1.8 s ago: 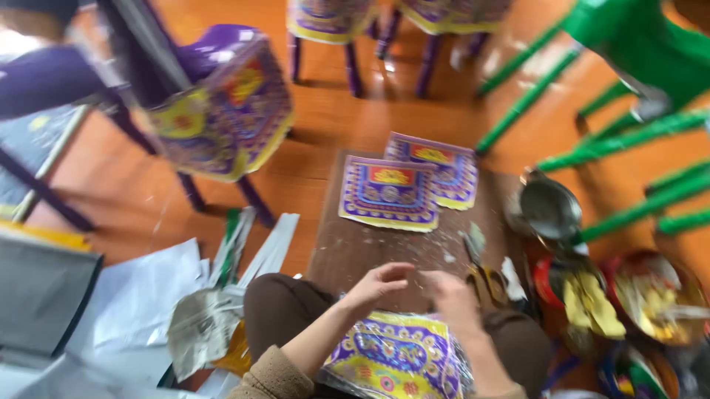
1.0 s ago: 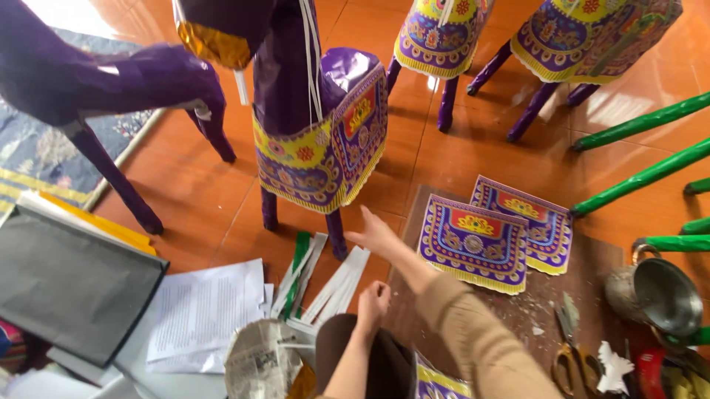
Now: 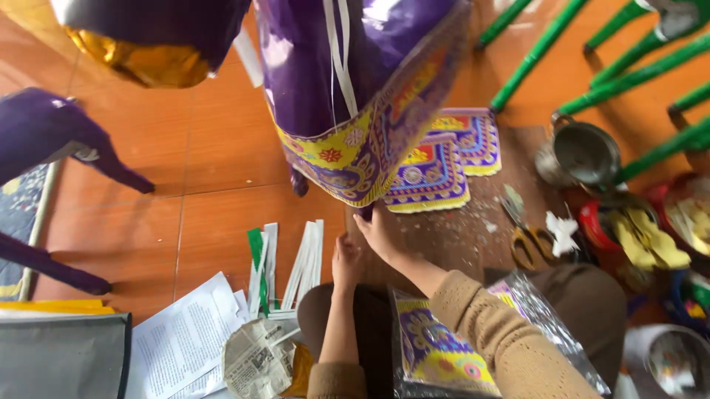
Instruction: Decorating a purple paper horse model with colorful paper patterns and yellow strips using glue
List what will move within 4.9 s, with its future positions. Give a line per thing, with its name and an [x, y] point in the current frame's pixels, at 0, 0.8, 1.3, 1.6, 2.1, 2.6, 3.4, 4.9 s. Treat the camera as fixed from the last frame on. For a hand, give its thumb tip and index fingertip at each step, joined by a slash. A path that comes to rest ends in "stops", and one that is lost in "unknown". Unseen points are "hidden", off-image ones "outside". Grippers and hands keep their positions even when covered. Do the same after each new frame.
purple paper horse with patterned saddle: [355, 94] [469, 131] [477, 140] [477, 140] [477, 140] [478, 136] [473, 137] [465, 128]
thin wooden glue brush: hidden hidden [605, 166] [618, 174] [586, 179] [611, 191] [544, 217] [604, 162]
left hand: [361, 250]/[347, 233] [377, 214]/[382, 220] [390, 266]/[379, 260] [405, 268]/[404, 267] [458, 246]/[464, 245] [472, 212]/[466, 203] [464, 216]/[456, 205] [439, 260]/[444, 259]
right hand: [352, 214]/[366, 207] [508, 225]/[504, 235] [575, 164]/[572, 186] [638, 193]/[624, 190] [590, 204]/[591, 195] [621, 226]/[615, 215] [556, 215]/[554, 207] [643, 178]/[642, 180]

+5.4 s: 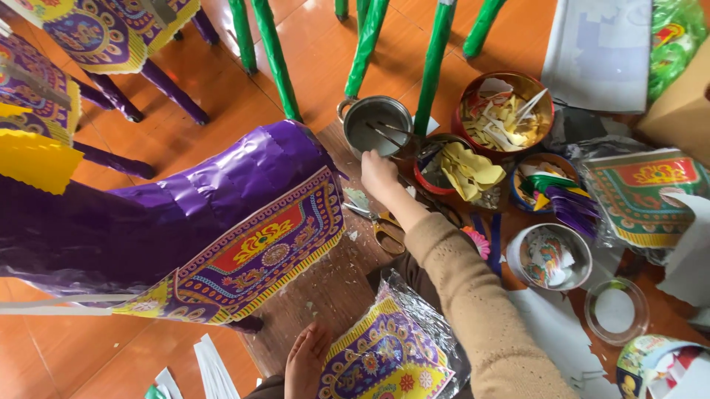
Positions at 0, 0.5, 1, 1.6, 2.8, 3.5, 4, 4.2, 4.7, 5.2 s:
yellow scalloped paper cutout: hidden [458, 166] [454, 170] [454, 163] [274, 328] [265, 274] [265, 266] [276, 258] [279, 255] [273, 258]
yellow scalloped paper cutout: hidden hidden hidden [457, 178] [332, 326] stops
left hand: [309, 334]/[316, 325] [312, 333]/[318, 324] [312, 335]/[318, 325] [309, 334]/[317, 325] [287, 332]/[265, 294] [262, 307]/[267, 310] [253, 277]/[248, 255] [273, 306]/[284, 312] [285, 294]/[276, 288] [272, 293]/[263, 281]
right hand: [369, 169]/[368, 163] [465, 155]/[463, 157] [476, 166]/[470, 169] [461, 161]/[464, 166] [302, 331]/[297, 308] [273, 281]/[279, 285] [280, 273]/[301, 276] [299, 273]/[307, 274] [283, 281]/[279, 290] [296, 308]/[293, 310]

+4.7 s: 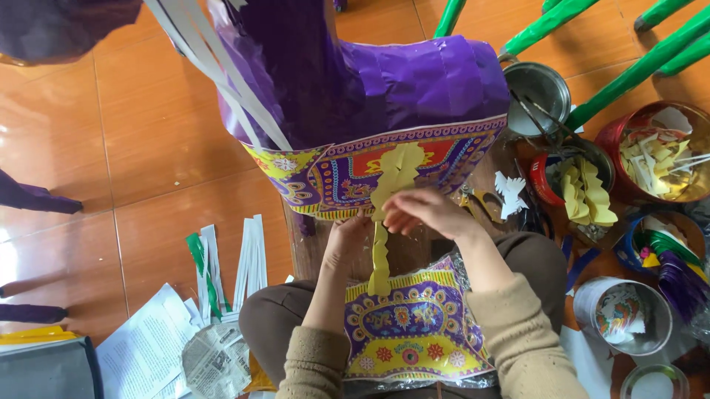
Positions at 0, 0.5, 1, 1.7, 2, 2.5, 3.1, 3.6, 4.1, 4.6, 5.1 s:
purple paper horse with patterned saddle: [366, 122] [366, 122] [365, 121] [371, 108] [375, 111] [431, 99] [333, 100] [310, 144] [331, 142] [337, 147] [354, 127]
thin wooden glue brush: [546, 114] [546, 114] [546, 114] [546, 114] [546, 114] [546, 114] [546, 114] [546, 114] [546, 114] [548, 110] [535, 152]
yellow scalloped paper cutout: [397, 177] [394, 177] [388, 181] [388, 173] [390, 177] [435, 192] hidden hidden hidden hidden hidden
purple patterned saddle paper sheet: hidden hidden hidden hidden hidden [286, 182] [246, 190] [212, 196] stops
left hand: [363, 216]/[358, 206] [363, 209]/[358, 193] [360, 204]/[358, 198] [307, 235]/[292, 214] [302, 231]/[300, 213] [333, 259]/[329, 250] [281, 233]/[278, 226] [302, 218]/[282, 206] [321, 224]/[309, 220] [330, 242]/[331, 240] [351, 213]/[354, 202]
right hand: [393, 204]/[381, 211] [386, 235]/[376, 234] [448, 158]/[415, 126] [346, 257]/[355, 263] [255, 256]/[241, 227] [268, 175]/[298, 159] [301, 265]/[309, 247] [410, 223]/[408, 199] [439, 195]/[442, 165] [547, 142]/[543, 126] [534, 203]/[519, 200]

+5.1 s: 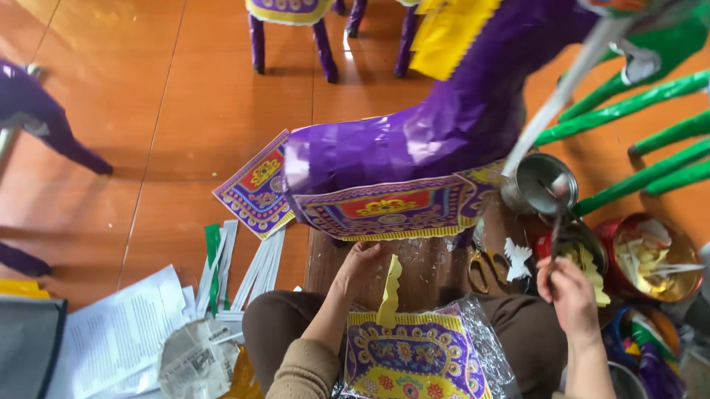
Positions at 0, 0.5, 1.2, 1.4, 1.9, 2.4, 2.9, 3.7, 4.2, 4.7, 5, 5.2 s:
purple paper horse with patterned saddle: [394, 172] [401, 177] [392, 183] [389, 183] [390, 186] [391, 188] [387, 191] [395, 185] stops
thin wooden glue brush: [556, 231] [450, 250] [449, 228] [426, 220] [452, 253] [426, 271] [432, 275] [559, 208] stops
yellow scalloped paper cutout: [389, 293] [389, 293] [389, 293] [389, 293] [389, 293] [389, 293] [389, 293] [388, 300] [390, 276] [388, 271] [388, 259] [391, 240]
left hand: [380, 246]/[384, 236] [375, 242]/[375, 235] [374, 246]/[375, 235] [377, 246]/[376, 235] [378, 248]/[377, 239] [378, 253]/[379, 243] [378, 261]/[388, 255] [393, 294]/[382, 288] [387, 282]/[386, 281] [375, 277]/[360, 252] [381, 238]/[379, 230] [382, 211]/[376, 208]
right hand: [554, 272]/[540, 267] [460, 255]/[457, 249] [480, 237]/[475, 232] [457, 238]/[450, 233] [487, 265]/[486, 261] [457, 283]/[457, 282] [462, 286]/[460, 285] [510, 245]/[514, 239] [408, 295]/[408, 296] [398, 286]/[393, 280] [400, 265]/[401, 252] [402, 253]/[401, 244]

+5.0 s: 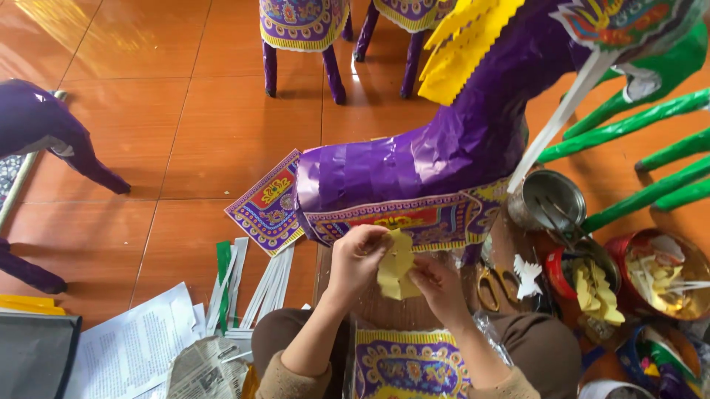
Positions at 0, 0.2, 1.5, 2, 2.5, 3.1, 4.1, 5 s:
yellow scalloped paper cutout: [397, 266] [401, 246] [401, 233] [400, 235] [395, 236] [385, 237] hidden hidden
left hand: [391, 242]/[389, 234] [392, 216]/[385, 213] [376, 252]/[376, 252] [365, 259]/[357, 256] [363, 259]/[363, 256] [360, 272]/[358, 268] [352, 307]/[354, 304] [361, 314]/[364, 311]
right hand: [410, 271]/[410, 258] [411, 259]/[411, 251] [395, 270]/[381, 256] [435, 277]/[432, 260] [451, 259]/[453, 261] [425, 270]/[395, 249] outside outside

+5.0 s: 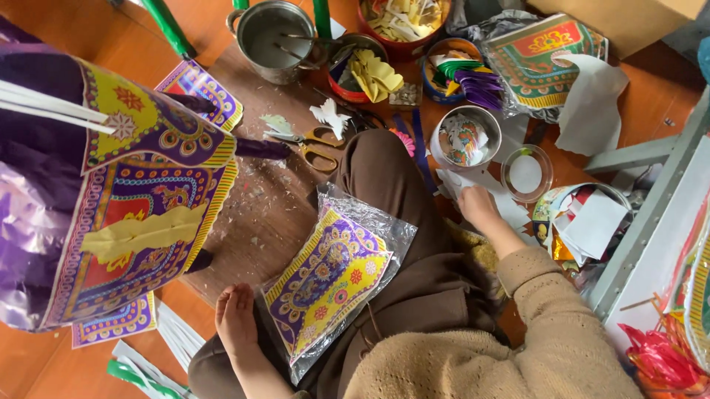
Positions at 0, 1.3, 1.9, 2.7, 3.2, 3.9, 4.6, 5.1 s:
thin wooden glue brush: [302, 38] [293, 44] [275, 91] [268, 98] [302, 101] [249, 242] [278, 239] [259, 235]
white jagged paper cutout: [460, 186] [257, 243] [245, 247] [247, 241] [249, 236] [258, 235] [240, 245] [260, 240]
left hand: [234, 293]/[233, 288] [252, 259]/[255, 251] [239, 260]/[243, 253] [243, 255]/[239, 248] [252, 252]/[248, 243] [260, 256]/[265, 249] [264, 258]/[254, 257] [260, 256]/[266, 256]
right hand: [461, 199]/[463, 209] [291, 71]/[290, 72] [275, 111]/[269, 107] [268, 110]/[263, 106] [316, 138]/[303, 130] [278, 266]/[254, 254] [289, 265]/[278, 252] [275, 249]/[261, 243]

